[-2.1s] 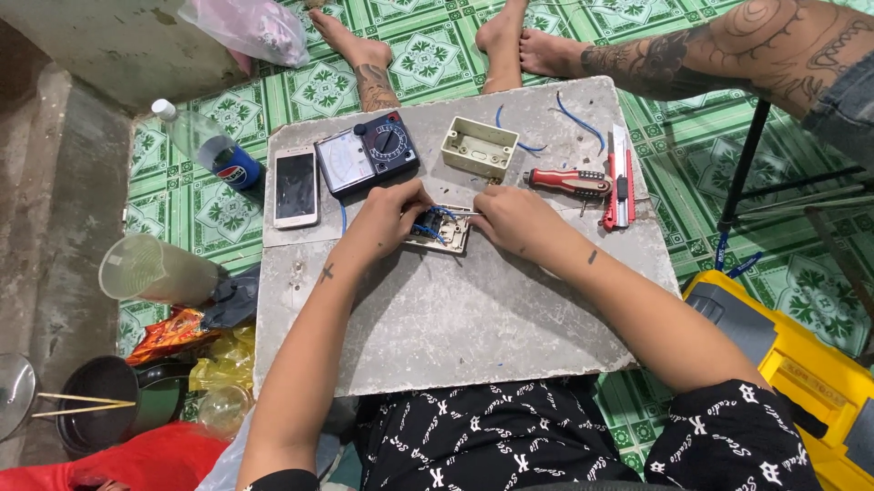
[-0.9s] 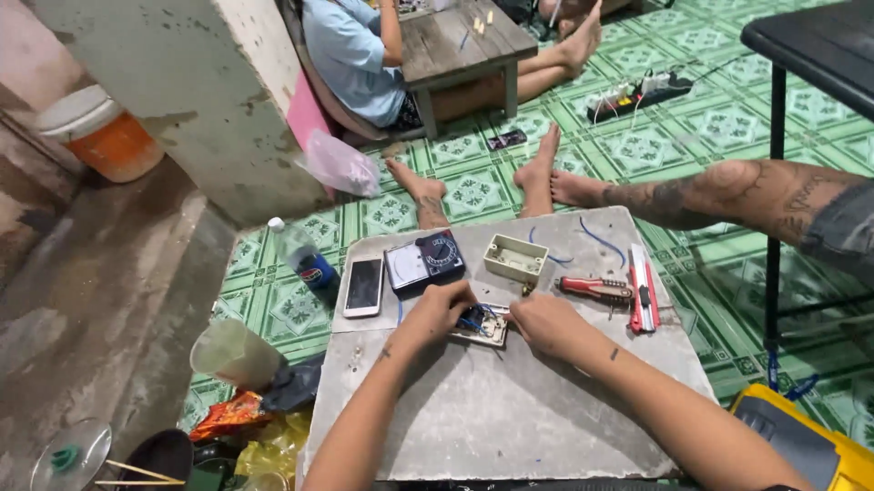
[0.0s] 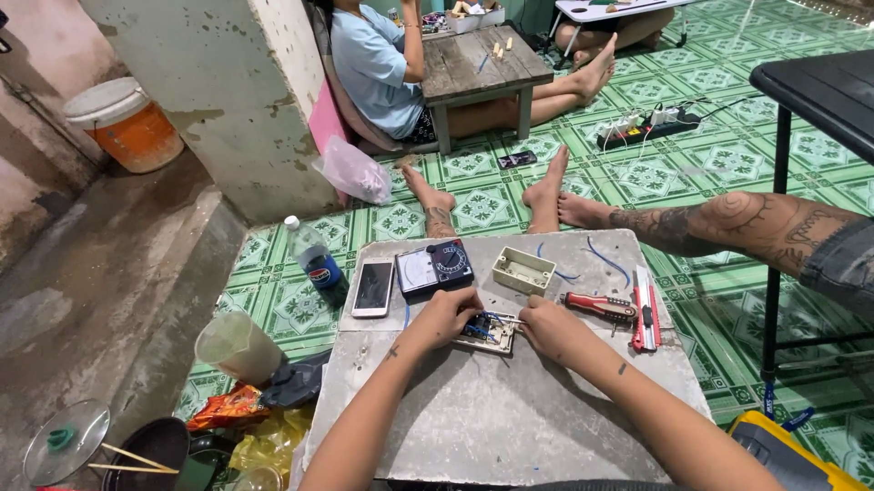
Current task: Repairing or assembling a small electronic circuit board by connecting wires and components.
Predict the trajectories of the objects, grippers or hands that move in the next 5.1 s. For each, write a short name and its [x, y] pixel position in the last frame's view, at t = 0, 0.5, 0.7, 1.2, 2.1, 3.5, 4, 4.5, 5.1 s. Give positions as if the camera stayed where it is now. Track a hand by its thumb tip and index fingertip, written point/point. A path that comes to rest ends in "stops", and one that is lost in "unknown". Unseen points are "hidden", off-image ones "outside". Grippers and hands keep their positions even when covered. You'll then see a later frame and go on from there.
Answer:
right hand: [524, 325]/[528, 324] [522, 323]/[528, 326] [520, 324]/[525, 321] [516, 319]/[519, 321] [515, 334]/[518, 330] [506, 330]/[516, 332] [505, 331]/[513, 328] stops

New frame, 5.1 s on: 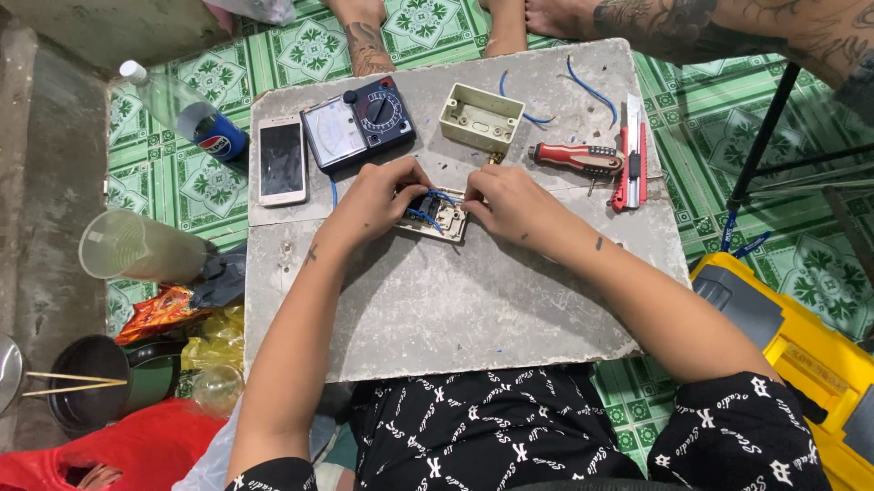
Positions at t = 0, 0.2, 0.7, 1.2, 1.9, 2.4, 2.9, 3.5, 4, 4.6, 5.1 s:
white switch plate with blue wires: [433, 213] [432, 215] [440, 214] [429, 209] [415, 236] stops
thin metal screwdriver: [462, 200] [462, 200] [506, 176] [500, 185] [494, 195] stops
small black socket module: hidden hidden hidden hidden hidden [371, 194] [406, 163] [440, 192] [447, 192] [451, 193] [449, 178]
small brass terminal: [496, 160] [496, 160] [496, 160] [496, 160] hidden hidden [474, 174] [478, 173] [465, 180] [460, 187] hidden
left hand: [422, 191]/[427, 188] [421, 191]/[426, 188] [432, 191]/[436, 186] [446, 212]/[440, 169] [431, 196]/[435, 151] [380, 201]/[375, 182] [407, 175]/[417, 148] [444, 193]/[448, 181] [450, 207]/[456, 182] [456, 210]/[460, 190] [445, 192]/[456, 177]
right hand: [470, 207]/[476, 201] [471, 208]/[477, 202] [518, 180]/[521, 175] [518, 188]/[525, 179] [510, 169]/[513, 160] [509, 174]/[508, 166] [477, 179]/[466, 164] [484, 175]/[479, 157] [478, 177]/[470, 159] [467, 194]/[472, 182] [473, 174]/[472, 164]

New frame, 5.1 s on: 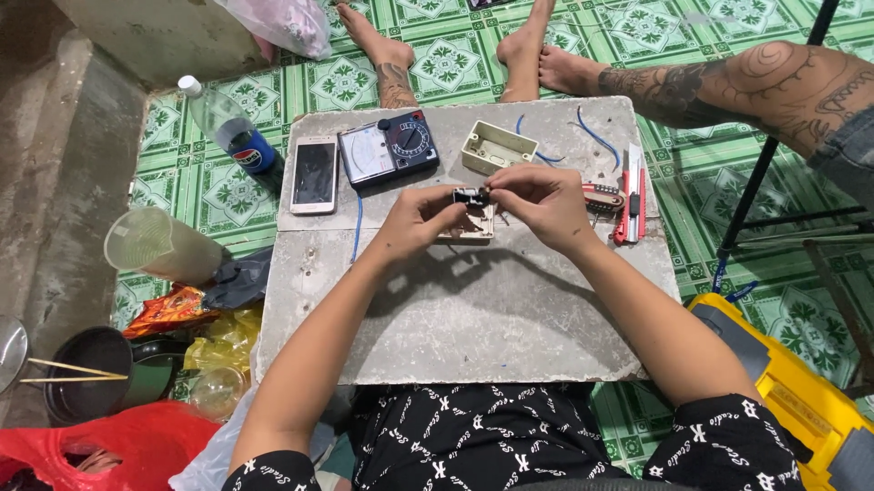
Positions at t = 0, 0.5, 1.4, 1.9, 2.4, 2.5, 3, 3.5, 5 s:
left hand: [467, 208]/[477, 196] [477, 230]/[453, 207] [482, 213]/[467, 174] [484, 217]/[466, 185] [483, 221]/[476, 179] [483, 222]/[476, 178] [482, 224]/[479, 178] [477, 226]/[481, 179] [466, 202]/[464, 162]
right hand: [494, 194]/[493, 186] [494, 192]/[496, 183] [510, 183]/[505, 181] [530, 206]/[527, 201] [494, 207]/[483, 192] [489, 210]/[480, 196] [490, 201]/[483, 204] [487, 205]/[483, 209] [503, 206]/[506, 195]

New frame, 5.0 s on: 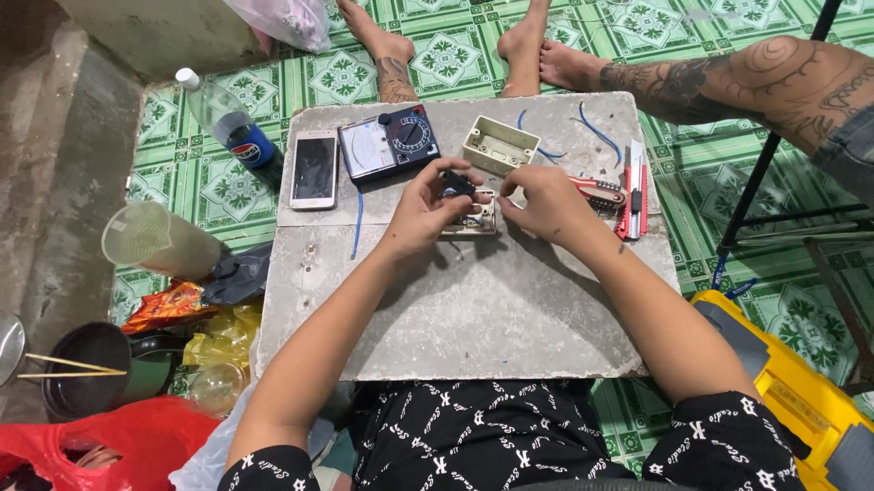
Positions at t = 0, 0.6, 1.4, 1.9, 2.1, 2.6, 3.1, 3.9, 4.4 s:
thin metal screwdriver: [524, 211] [524, 211] [524, 211] hidden hidden hidden hidden [525, 189] [565, 163]
small black socket module: [459, 184] [464, 198] [462, 205] [465, 213] [469, 216] [469, 208] [467, 204] [456, 190] [456, 188]
left hand: [469, 198]/[467, 157] [479, 216]/[477, 186] [482, 218]/[470, 195] [488, 220]/[480, 192] [489, 222]/[480, 200] [493, 226]/[486, 196] [485, 221]/[481, 188] [474, 206]/[468, 178] [474, 206]/[469, 179]
right hand: [506, 203]/[509, 191] [502, 190]/[494, 191] [492, 201]/[489, 205] [493, 207]/[488, 209] [493, 208]/[491, 212] [496, 200]/[497, 206] [493, 205]/[493, 208] [534, 200]/[538, 186] [542, 160]/[533, 147]

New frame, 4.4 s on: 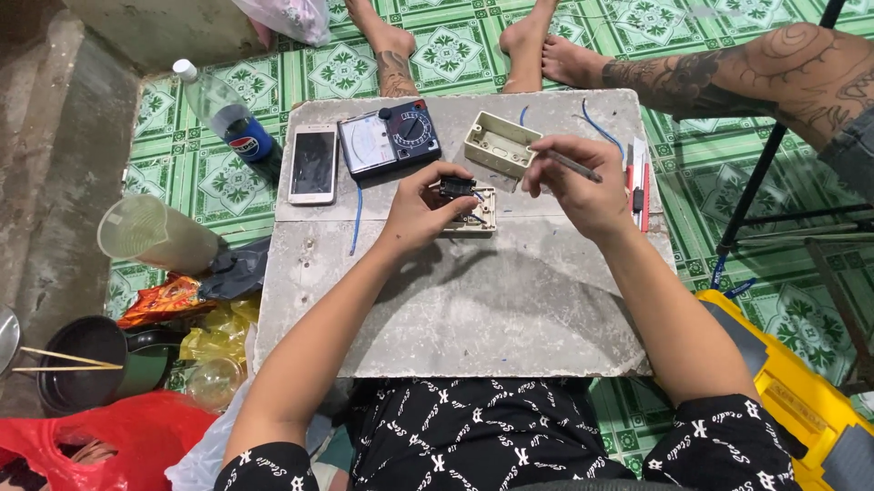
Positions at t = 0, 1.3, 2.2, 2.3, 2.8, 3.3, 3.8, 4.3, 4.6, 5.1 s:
white switch plate with blue wires: [463, 213] [463, 213] [463, 213] [463, 213] [463, 213] [463, 213] [463, 213] [463, 213] [459, 215] [461, 236]
thin metal screwdriver: [565, 161] [534, 174] [533, 174] [531, 170] [535, 174] [543, 175] [515, 161] [505, 198] [505, 199] [469, 185]
small black socket module: [456, 185] [473, 213] [478, 218] [478, 218] [478, 215] [476, 212] [438, 176] [407, 172] [428, 203] [427, 196]
left hand: [474, 204]/[469, 177] [484, 234]/[487, 207] [488, 237]/[492, 211] [489, 238]/[492, 212] [487, 234]/[489, 208] [487, 231]/[488, 204] [457, 192]/[454, 168] [430, 173]/[432, 165] [453, 206]/[449, 198] [441, 199]/[458, 189]
right hand: [542, 159]/[533, 145] [507, 191]/[500, 195] [499, 198]/[509, 195] [496, 199]/[508, 192] [499, 196]/[509, 186] [498, 196]/[501, 188] [515, 184]/[523, 180] [525, 210]/[532, 207] [524, 211]/[531, 203] [481, 191]/[476, 178]

